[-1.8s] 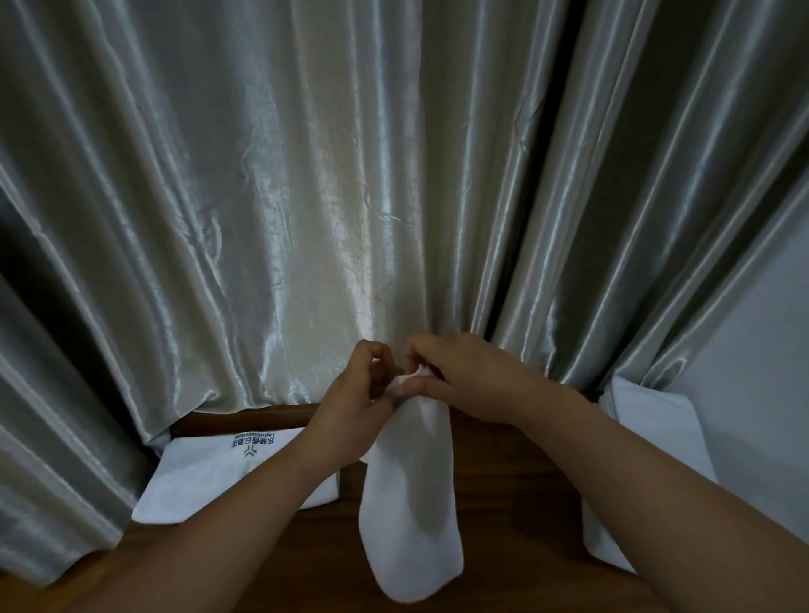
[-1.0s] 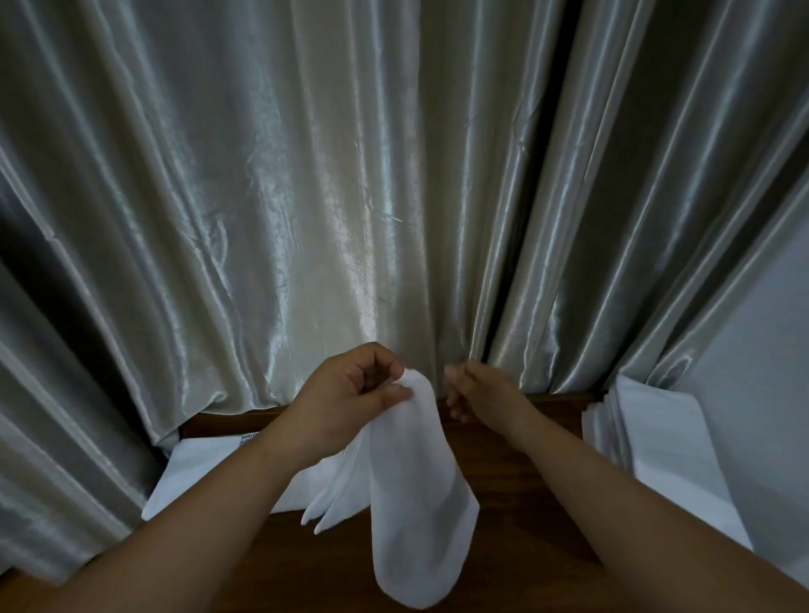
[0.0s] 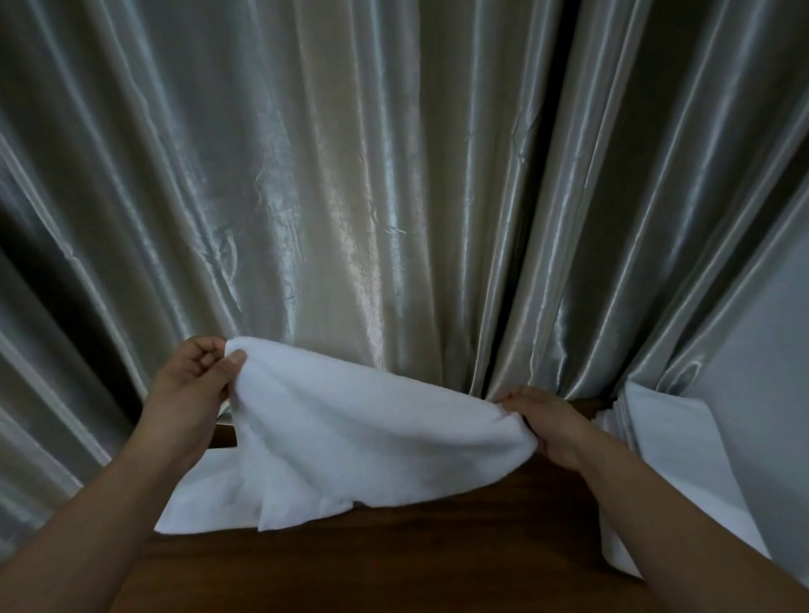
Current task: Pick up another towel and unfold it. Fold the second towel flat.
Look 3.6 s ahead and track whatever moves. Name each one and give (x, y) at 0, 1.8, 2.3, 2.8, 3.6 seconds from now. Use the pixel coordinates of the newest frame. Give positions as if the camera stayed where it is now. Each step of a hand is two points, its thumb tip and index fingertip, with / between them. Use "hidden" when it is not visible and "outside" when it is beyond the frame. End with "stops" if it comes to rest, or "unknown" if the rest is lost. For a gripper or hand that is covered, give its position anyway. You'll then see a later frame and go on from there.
white hand towel with logo: (360, 430) (430, 404) (441, 559) (442, 582) (442, 506)
left hand: (239, 353)/(237, 351) (307, 367)/(310, 362) unknown
right hand: (502, 404)/(494, 409) (560, 363)/(552, 357) outside outside (566, 474)/(564, 494)

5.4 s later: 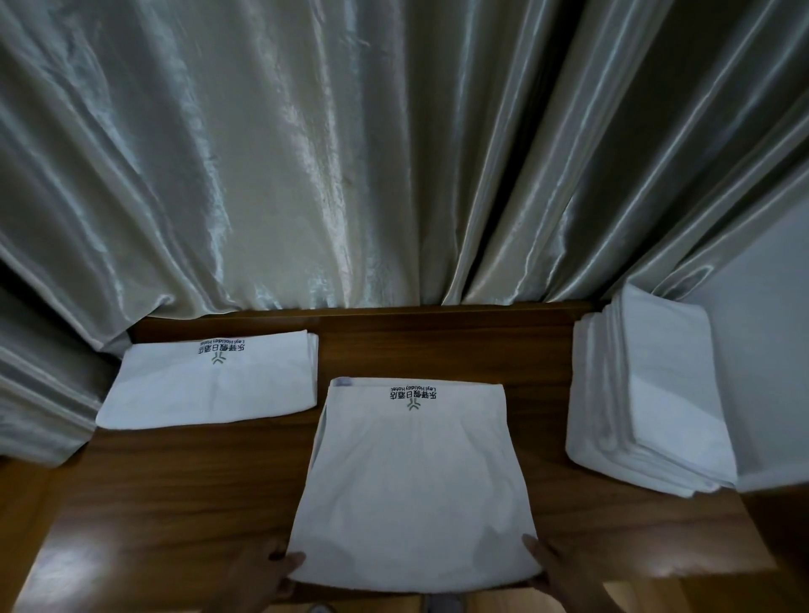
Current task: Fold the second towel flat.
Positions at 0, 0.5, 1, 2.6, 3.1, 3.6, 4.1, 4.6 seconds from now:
white hand towel with logo: (415, 483) (415, 458) (415, 429) (426, 435) (418, 450) (210, 378) stops

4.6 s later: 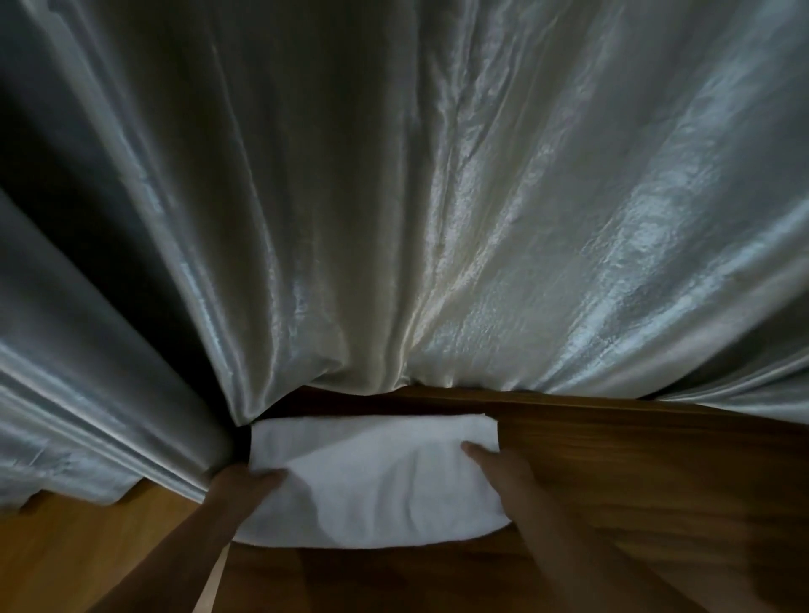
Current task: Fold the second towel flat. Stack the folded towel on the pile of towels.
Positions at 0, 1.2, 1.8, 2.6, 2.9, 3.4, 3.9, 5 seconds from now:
white hand towel with logo: (375, 480) (391, 492) (468, 525) outside outside outside outside outside
left hand: (285, 474)/(261, 476) (306, 466)/(288, 457) (369, 492)/(357, 473) outside outside outside outside outside
right hand: (463, 439)/(493, 452) (501, 456)/(515, 461) (623, 493)/(623, 499) outside outside outside outside outside

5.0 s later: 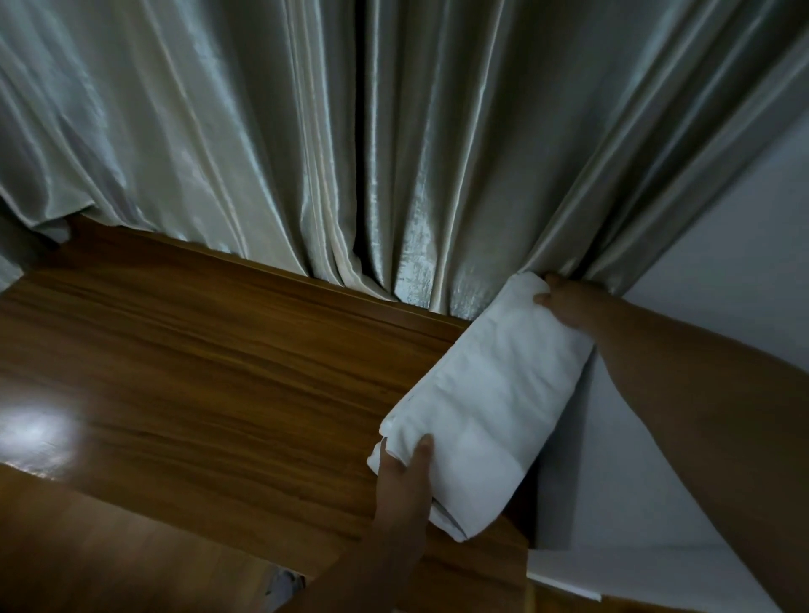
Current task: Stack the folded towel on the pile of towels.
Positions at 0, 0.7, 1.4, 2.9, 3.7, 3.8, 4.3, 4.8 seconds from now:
white hand towel with logo: (488, 398) (489, 398) (487, 397) (524, 434) (510, 447) (509, 444) (529, 421) (533, 426)
left hand: (431, 432)/(400, 429) (436, 441)/(401, 433) (438, 398)/(413, 385) (495, 423)/(473, 422) (492, 432)/(471, 422) (494, 430)/(471, 418) (492, 423)/(471, 419) (509, 433)/(481, 418)
right hand: (535, 291)/(549, 279) (546, 286)/(561, 276) (506, 354)/(535, 330) (465, 473)/(507, 449) (528, 337)/(563, 324) (528, 343)/(566, 334) (484, 478)/(518, 436) (487, 482)/(524, 446)

